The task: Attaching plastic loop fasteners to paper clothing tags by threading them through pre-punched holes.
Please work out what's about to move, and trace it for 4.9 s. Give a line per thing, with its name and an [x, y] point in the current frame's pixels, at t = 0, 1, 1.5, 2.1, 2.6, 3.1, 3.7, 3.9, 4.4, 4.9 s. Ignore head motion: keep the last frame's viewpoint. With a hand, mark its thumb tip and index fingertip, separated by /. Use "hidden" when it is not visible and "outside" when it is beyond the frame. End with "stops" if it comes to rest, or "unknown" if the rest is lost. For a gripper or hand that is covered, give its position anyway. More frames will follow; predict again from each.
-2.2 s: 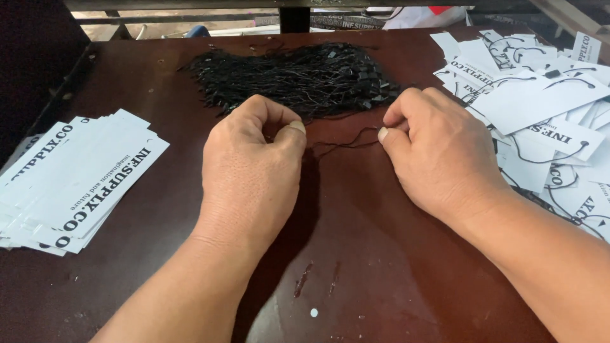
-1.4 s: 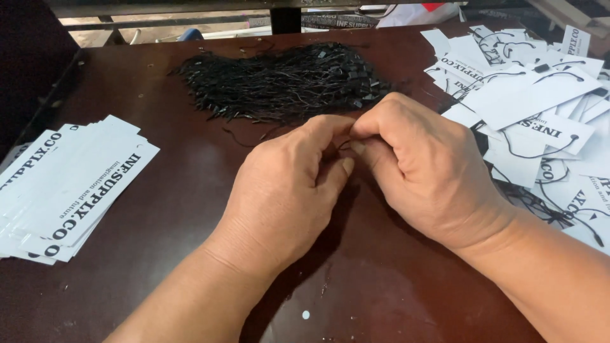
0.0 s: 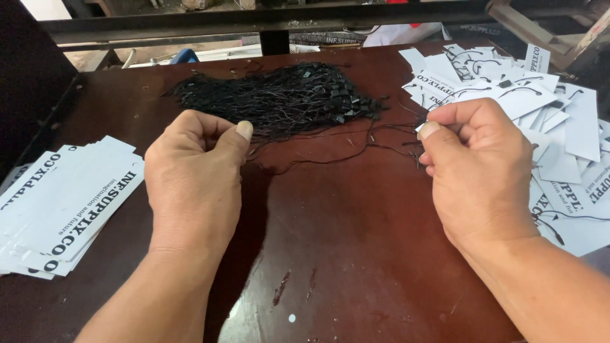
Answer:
white printed paper tag: [86, 207] [86, 207] [86, 207] [86, 207] [84, 203] [82, 201] [64, 156] [120, 155] [306, 162] [325, 191]
black string loop fastener: [335, 132] [321, 179] [325, 183] [325, 170] [326, 172] [325, 175] [326, 175] [326, 174] [342, 163] [342, 162]
left hand: [244, 124]/[239, 147] [313, 168]/[323, 148] [317, 169]/[327, 158] [313, 165]/[322, 166] [178, 174]/[172, 165] [103, 185]/[71, 191] [59, 136]/[70, 150] [105, 156]/[127, 155] [287, 151]/[300, 155] [322, 191]/[335, 175]
right hand: [430, 129]/[429, 124] [330, 184]/[321, 170] [331, 190]/[334, 193] [332, 178]/[336, 192] [335, 179]/[340, 195] [336, 183]/[338, 197] [335, 181]/[339, 197] [336, 180]/[340, 196] [349, 167]/[347, 181] [348, 169]/[347, 180]

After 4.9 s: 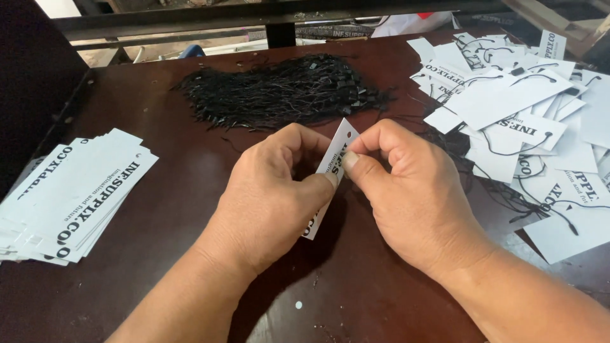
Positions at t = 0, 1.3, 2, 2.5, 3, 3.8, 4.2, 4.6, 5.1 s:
white printed paper tag: [328, 177] [314, 175] [318, 171] [320, 175] [315, 186] [316, 187] [315, 188] [319, 190] [321, 191]
black string loop fastener: [347, 152] [346, 145] [349, 132] [346, 135] [342, 138] [350, 134] [339, 145] hidden hidden
left hand: [327, 180]/[340, 165] [304, 174]/[331, 144] [315, 171]/[339, 142] [323, 173]/[345, 145] [323, 171]/[342, 147] [307, 169]/[335, 150] [315, 167]/[335, 146] [327, 168]/[342, 145] [331, 169]/[342, 146]
right hand: [353, 159]/[352, 170] [353, 151]/[352, 164] [354, 136]/[352, 147] [352, 141]/[348, 149] [349, 142]/[349, 156] [357, 139]/[358, 151] [342, 150]/[347, 162] stops

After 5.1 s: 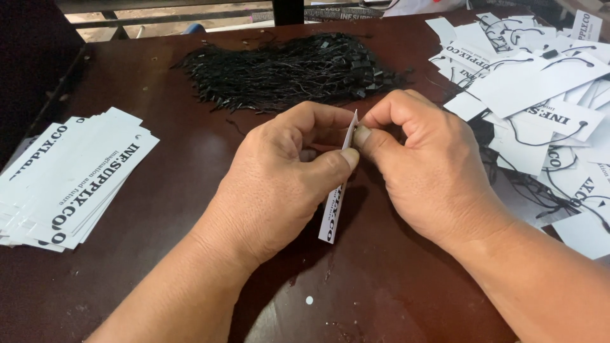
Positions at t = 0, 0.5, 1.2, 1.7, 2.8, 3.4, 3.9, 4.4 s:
white printed paper tag: [338, 178] [335, 181] [373, 190] [359, 200] [395, 139] [450, 117] [512, 128] [512, 128]
black string loop fastener: hidden hidden hidden hidden [306, 93] [445, 66] [498, 67] hidden
left hand: [350, 154]/[361, 130] [343, 157]/[366, 136] [332, 141]/[335, 156] [323, 139]/[323, 152] [226, 96]/[212, 111] [321, 136]/[318, 137] [354, 164]/[361, 167] [510, 114]/[473, 71]
right hand: [358, 130]/[361, 145] [357, 130]/[360, 146] [353, 141]/[346, 165] [347, 148]/[338, 169] [414, 123]/[397, 110] [469, 117]/[455, 88] [606, 92]/[601, 62] outside

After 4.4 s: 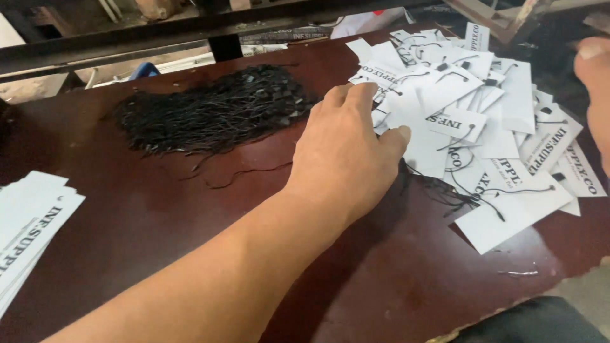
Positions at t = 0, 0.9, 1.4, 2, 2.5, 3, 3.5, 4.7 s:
black string loop fastener: [267, 169] [267, 169] [267, 169] [267, 169] [267, 169] [267, 169] [283, 172] [282, 170]
left hand: [400, 130]/[371, 93] [444, 143]/[402, 103] [328, 113]/[316, 90] [296, 192]/[276, 178] [290, 189]/[271, 188] [283, 187]/[269, 190] [279, 188]/[265, 196] [274, 190]/[264, 194]
right hand: [584, 48]/[569, 39] [561, 79]/[528, 82] [594, 71]/[553, 79] [473, 97]/[464, 75] [320, 127]/[323, 108] [341, 130]/[336, 133] [351, 120]/[351, 129] [345, 132]/[342, 122]

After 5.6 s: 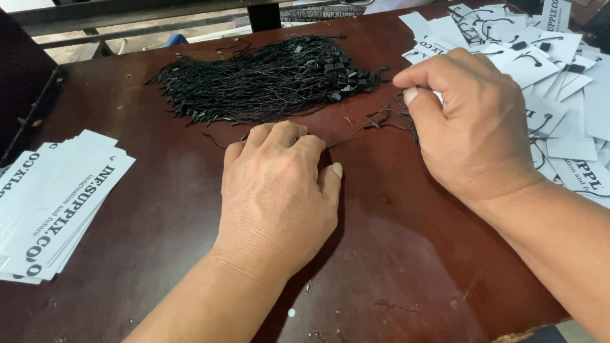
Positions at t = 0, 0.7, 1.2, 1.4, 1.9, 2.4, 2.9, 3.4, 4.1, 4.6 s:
black string loop fastener: [353, 132] [356, 117] [364, 117] [362, 101] [353, 104] [337, 115] [333, 111] [309, 133] [309, 142] [279, 161]
left hand: [331, 166]/[319, 163] [332, 165]/[306, 163] [349, 146]/[324, 61] [362, 119]/[375, 103] [286, 117]/[292, 132] [272, 124]/[274, 135] [243, 120]/[250, 123] [220, 119]/[225, 127] [274, 147]/[283, 147] [287, 144]/[268, 146]
right hand: [420, 91]/[402, 86] [422, 91]/[408, 86] [391, 95]/[378, 85] [377, 105]/[377, 91] [422, 100]/[420, 90] [413, 117]/[402, 111] [426, 109]/[419, 101] [422, 114]/[415, 104] [363, 135]/[353, 130] [287, 159]/[281, 161]

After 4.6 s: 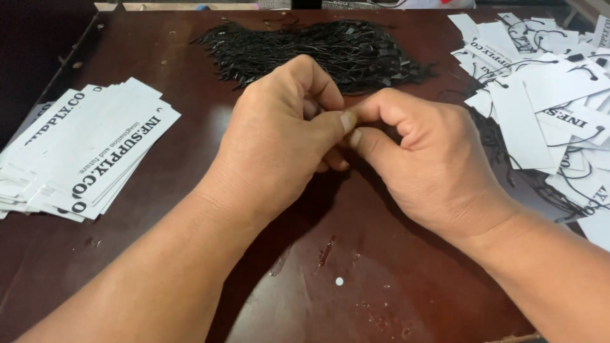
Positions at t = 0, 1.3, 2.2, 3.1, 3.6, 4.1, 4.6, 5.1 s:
black string loop fastener: [351, 131] [354, 122] [357, 125] [357, 129] [359, 123] [371, 151] stops
left hand: [352, 119]/[336, 117] [345, 119]/[353, 93] [348, 118]/[344, 136] [342, 117]/[331, 143] [347, 113]/[340, 135] [323, 93]/[325, 86] [234, 97]/[223, 80] [150, 130]/[100, 120]
right hand: [349, 134]/[343, 135] [357, 137]/[352, 116] [357, 130]/[365, 141] [356, 136]/[363, 135] [359, 129]/[369, 140] [376, 119]/[376, 135] stops

